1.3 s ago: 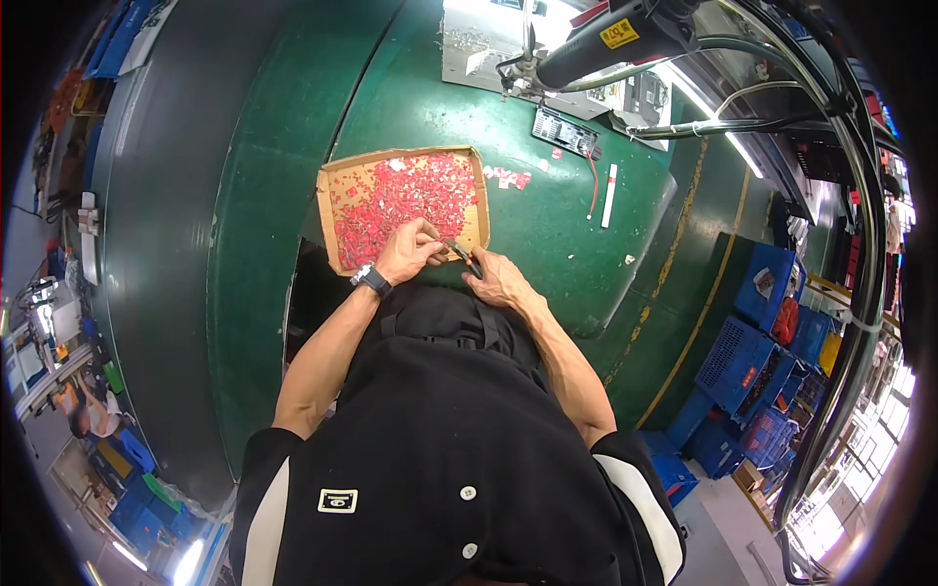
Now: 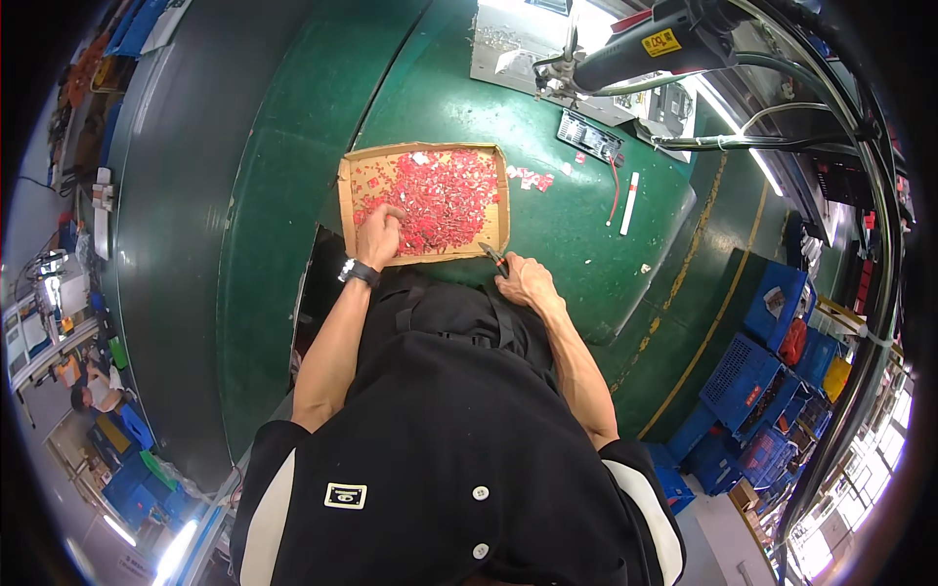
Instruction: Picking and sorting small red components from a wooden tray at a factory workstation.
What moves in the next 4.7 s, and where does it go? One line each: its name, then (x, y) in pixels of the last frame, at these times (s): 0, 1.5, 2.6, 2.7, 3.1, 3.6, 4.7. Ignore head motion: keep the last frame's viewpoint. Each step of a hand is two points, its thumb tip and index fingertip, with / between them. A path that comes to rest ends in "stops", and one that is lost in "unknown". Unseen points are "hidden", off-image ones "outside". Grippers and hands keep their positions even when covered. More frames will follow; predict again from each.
black-handled cutting pliers: (497, 259) (473, 252) (464, 248) stops
left hand: (394, 215)/(400, 216) (445, 241)/(446, 240) (433, 219)/(434, 219) (433, 219)/(434, 219) (432, 217)/(431, 217) (435, 220)/(435, 219) (439, 219)/(438, 218)
right hand: (500, 276)/(510, 265) (478, 270)/(487, 259) (461, 266)/(476, 257) stops

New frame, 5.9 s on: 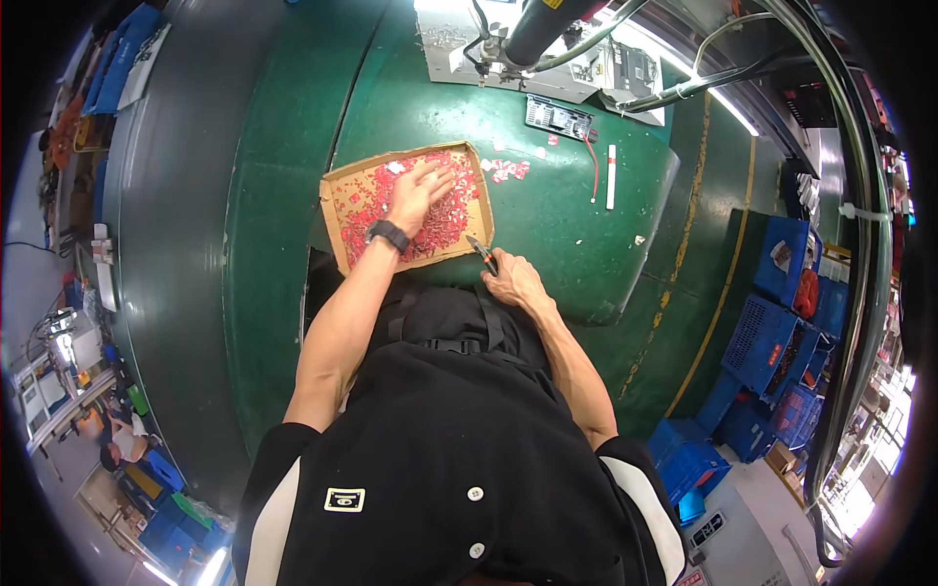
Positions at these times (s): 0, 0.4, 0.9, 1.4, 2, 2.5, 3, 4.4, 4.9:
black-handled cutting pliers: (484, 253) (475, 250) (472, 259) (467, 259) (465, 260) (467, 262) (472, 269) (470, 263) (468, 260)
left hand: (436, 174)/(436, 162) (389, 172)/(382, 165) (376, 181)/(369, 178) (394, 171)/(384, 168) (380, 187)/(381, 180) (399, 206)/(406, 205) (465, 175)/(468, 165) (402, 211)/(402, 206) (408, 221)/(407, 214)

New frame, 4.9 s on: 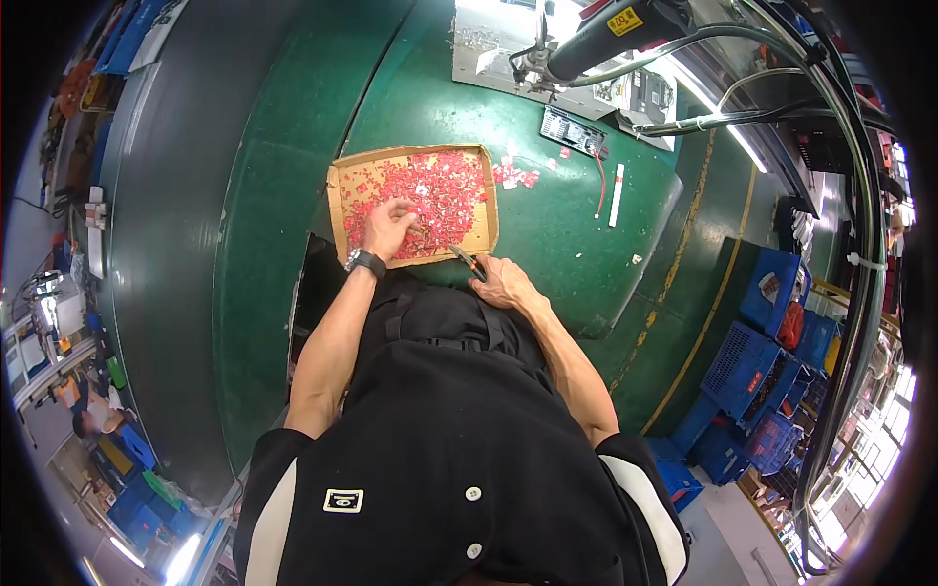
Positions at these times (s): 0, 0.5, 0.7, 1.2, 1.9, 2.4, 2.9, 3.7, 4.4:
left hand: (415, 217)/(414, 209) (431, 230)/(433, 221) (433, 227)/(427, 221) (468, 191)/(462, 183) (430, 209)/(424, 200) (416, 189)/(418, 179) (418, 196)/(423, 183) (414, 197)/(413, 189) (449, 192)/(448, 190)

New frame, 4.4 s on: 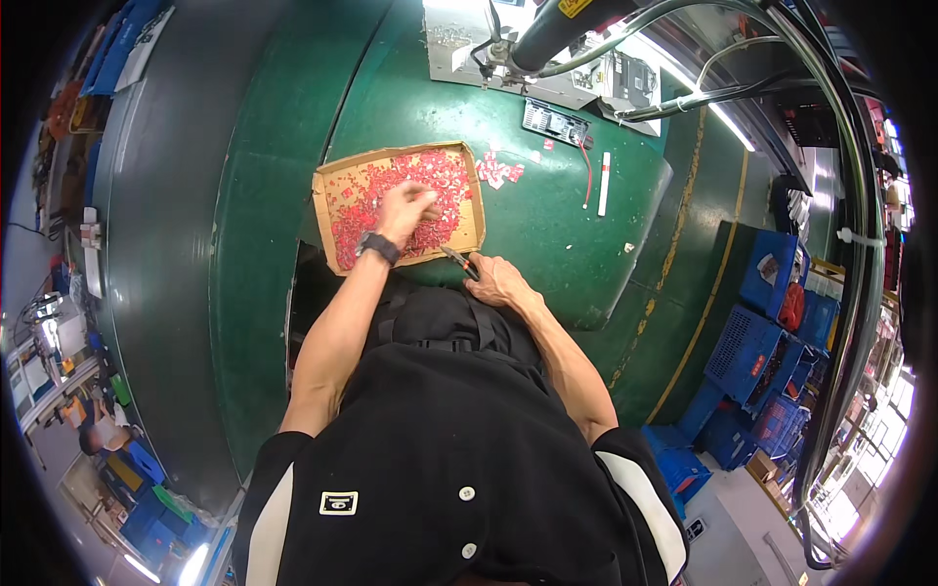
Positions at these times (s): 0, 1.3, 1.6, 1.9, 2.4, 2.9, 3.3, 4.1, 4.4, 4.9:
black-handled cutting pliers: (462, 262) (455, 259) (455, 263) (447, 258) (437, 247) stops
small red component: hidden hidden hidden (394, 212) (410, 223) (418, 226) stops
left hand: (433, 191)/(431, 189) (375, 219)/(363, 209) (387, 222)/(384, 211) (394, 214)/(395, 217) (403, 219)/(402, 219) (413, 226)/(413, 218) stops
right hand: (469, 281)/(476, 268) (460, 277)/(469, 265) (460, 280)/(469, 267) (449, 275)/(458, 260) (438, 267)/(451, 254) stops

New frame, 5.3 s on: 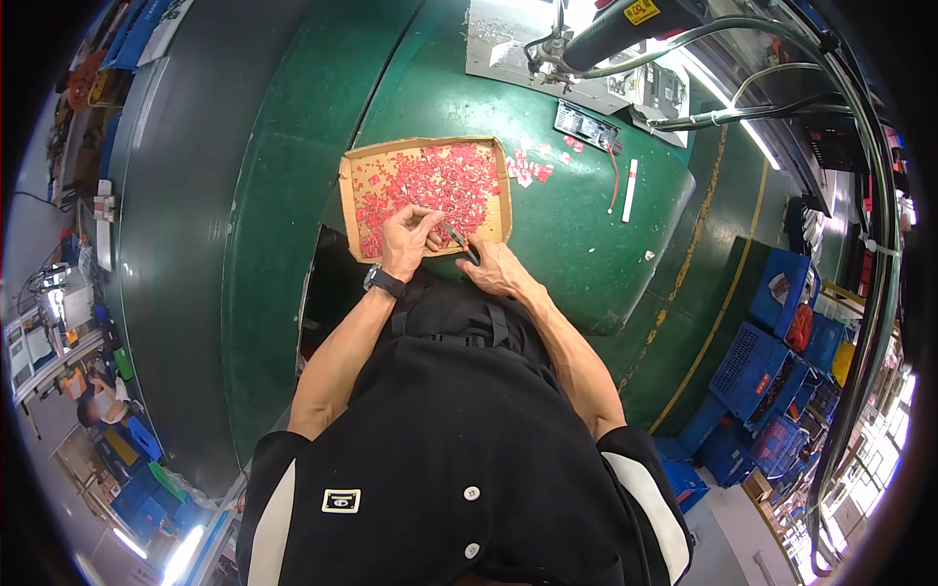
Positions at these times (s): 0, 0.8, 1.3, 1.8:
black-handled cutting pliers: (462, 243) (480, 237) (481, 242) (475, 248)
left hand: (438, 214)/(438, 216) (414, 207)/(423, 211) (385, 211)/(399, 215) (424, 236)/(419, 222)
right hand: (459, 262)/(473, 252) (481, 252)/(497, 241) (478, 260)/(493, 251) (475, 269)/(489, 257)

